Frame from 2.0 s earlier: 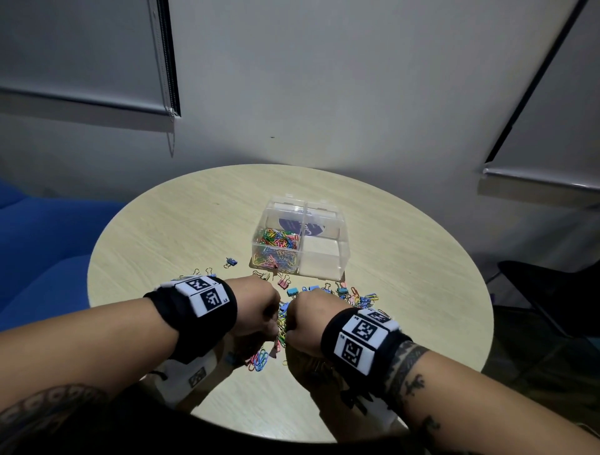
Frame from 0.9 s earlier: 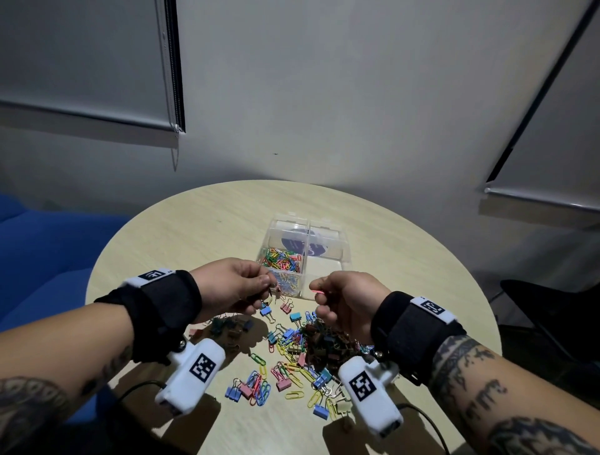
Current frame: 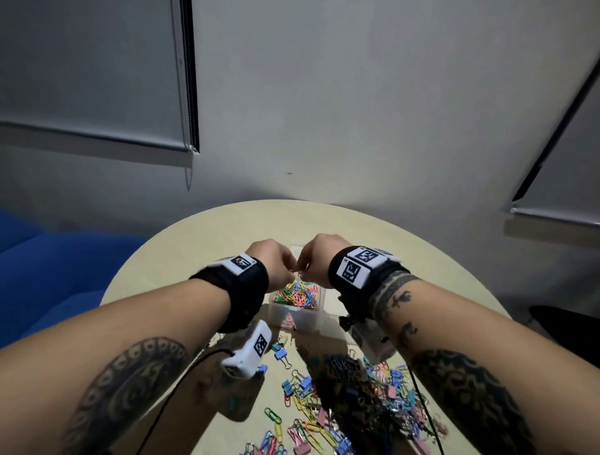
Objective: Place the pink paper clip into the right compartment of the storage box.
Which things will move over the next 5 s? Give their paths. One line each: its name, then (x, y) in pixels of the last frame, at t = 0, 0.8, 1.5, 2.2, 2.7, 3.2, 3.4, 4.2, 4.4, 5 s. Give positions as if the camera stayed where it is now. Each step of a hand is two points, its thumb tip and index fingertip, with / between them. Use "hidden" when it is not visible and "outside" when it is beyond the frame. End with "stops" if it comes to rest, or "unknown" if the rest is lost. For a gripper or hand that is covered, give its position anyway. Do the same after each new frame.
left hand: (293, 275)/(295, 273) (277, 279)/(300, 266) (288, 400)/(295, 379) (273, 368)/(269, 357) (298, 400)/(301, 373) (303, 385)/(314, 378) (303, 378)/(311, 377) (284, 377)/(281, 381) (277, 422)/(278, 395) (276, 389)/(263, 389)
right hand: (305, 274)/(299, 272) (317, 277)/(304, 274) (301, 394)/(302, 385) (298, 391)/(297, 382) (327, 352)/(327, 358) (338, 366)/(342, 371) (341, 363)/(345, 367) (306, 365)/(319, 376) (299, 405)/(299, 397) (291, 400)/(307, 396)

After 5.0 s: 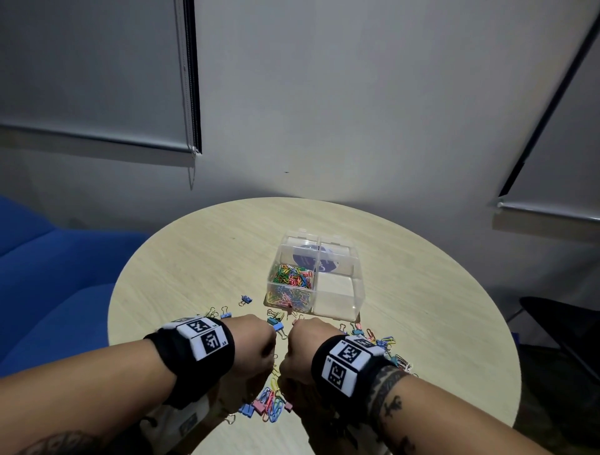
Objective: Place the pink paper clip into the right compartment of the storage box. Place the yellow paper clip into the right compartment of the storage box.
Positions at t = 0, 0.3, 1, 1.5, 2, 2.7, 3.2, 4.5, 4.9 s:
left hand: (273, 351)/(262, 353) (271, 304)/(273, 312) (282, 245)/(293, 249) (282, 243)/(295, 242) (299, 344)/(300, 337) (291, 348)/(290, 345) (263, 327)/(270, 331) (280, 256)/(287, 252) (290, 245)/(292, 247)
right hand: (287, 362)/(300, 358) (307, 307)/(305, 314) (306, 251)/(304, 249) (307, 245)/(299, 251) (323, 342)/(320, 339) (326, 351)/(322, 351) (291, 355)/(286, 345) (311, 253)/(307, 250) (307, 247)/(302, 247)

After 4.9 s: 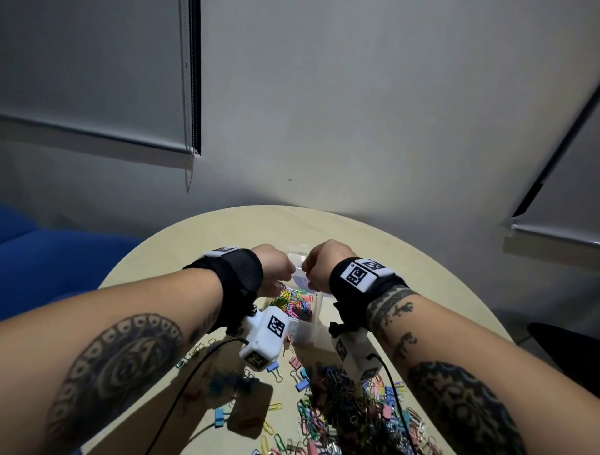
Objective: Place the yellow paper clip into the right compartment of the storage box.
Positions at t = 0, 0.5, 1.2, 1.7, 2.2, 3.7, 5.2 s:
left hand: (292, 270)/(294, 272) (277, 295)/(290, 283) (253, 452)/(261, 432) (251, 413)/(266, 419) (264, 415)/(269, 416) (250, 369)/(260, 385) (252, 312)/(267, 315)
right hand: (312, 274)/(305, 273) (313, 311)/(303, 314) outside/(281, 445) outside (286, 430)/(288, 425) (281, 400)/(278, 397) (305, 314)/(314, 323)

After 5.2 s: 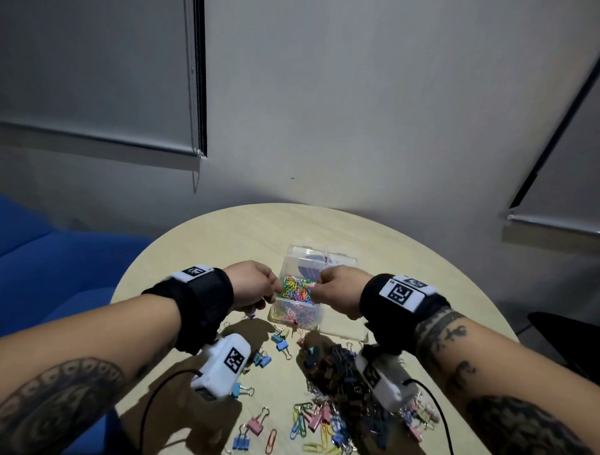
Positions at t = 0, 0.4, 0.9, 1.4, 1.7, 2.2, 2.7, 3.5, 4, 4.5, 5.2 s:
left hand: (262, 294)/(276, 297) (297, 257)/(303, 258) (291, 269)/(301, 273) (307, 395)/(319, 385) (308, 392)/(316, 383) (293, 360)/(296, 359) (276, 341)/(285, 350) (293, 401)/(304, 390) (283, 391)/(284, 389) (289, 338)/(289, 342) (294, 263)/(301, 269)
right hand: (310, 294)/(319, 302) (311, 264)/(320, 269) (319, 262)/(312, 261) (334, 388)/(335, 378) (325, 395)/(326, 385) (325, 385)/(329, 378) (322, 364)/(317, 356) (312, 394)/(316, 388) (290, 420)/(292, 410) (318, 356)/(318, 358) (334, 270)/(331, 271)

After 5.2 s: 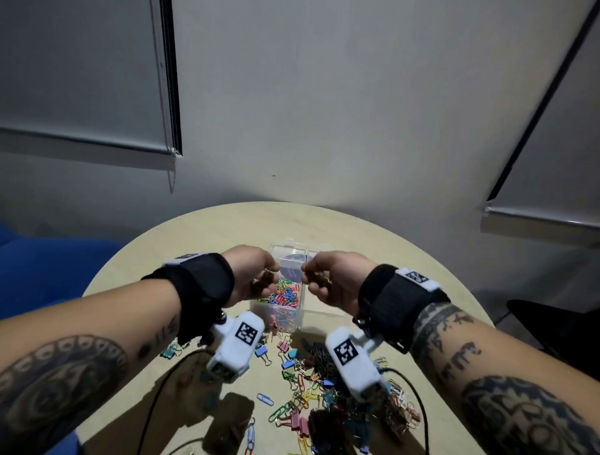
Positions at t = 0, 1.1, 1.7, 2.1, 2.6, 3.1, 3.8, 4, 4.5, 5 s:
yellow paper clip: outside outside outside outside hidden hidden (330, 359) (327, 348) (300, 255) hidden
left hand: (271, 266)/(277, 272) (261, 394)/(259, 389) (248, 453)/outside (261, 437)/(258, 434) (266, 406)/(275, 399) (255, 353)/(266, 365) (276, 396)/(266, 393) (271, 370)/(263, 375) (260, 268)/(270, 271) (279, 256)/(284, 257)
right hand: (310, 273)/(307, 273) (281, 385)/(277, 375) outside/(318, 445) (305, 452)/(303, 437) (299, 443)/(294, 432) (307, 413)/(311, 410) (328, 372)/(328, 364) (328, 367)/(328, 356) (305, 268)/(304, 259) (292, 259)/(285, 257)

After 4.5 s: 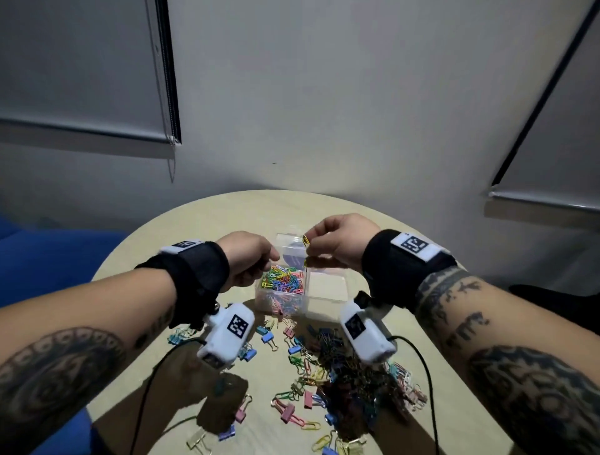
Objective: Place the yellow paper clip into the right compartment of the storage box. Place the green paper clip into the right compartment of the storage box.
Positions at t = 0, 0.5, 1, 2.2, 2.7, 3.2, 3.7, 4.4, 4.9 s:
left hand: (265, 255)/(276, 258) (283, 244)/(289, 244) (283, 276)/(283, 280) (234, 359)/(243, 356) (207, 331)/(229, 333) (262, 395)/(266, 380) (292, 411)/(287, 394) (270, 341)/(280, 348) (297, 333)/(291, 347)
right hand: (311, 254)/(309, 245) (297, 246)/(290, 244) (321, 257)/(313, 258) outside/(303, 437) (301, 441)/(297, 435) (306, 382)/(302, 371) (312, 398)/(320, 386) (307, 386)/(306, 377) (343, 368)/(351, 362)

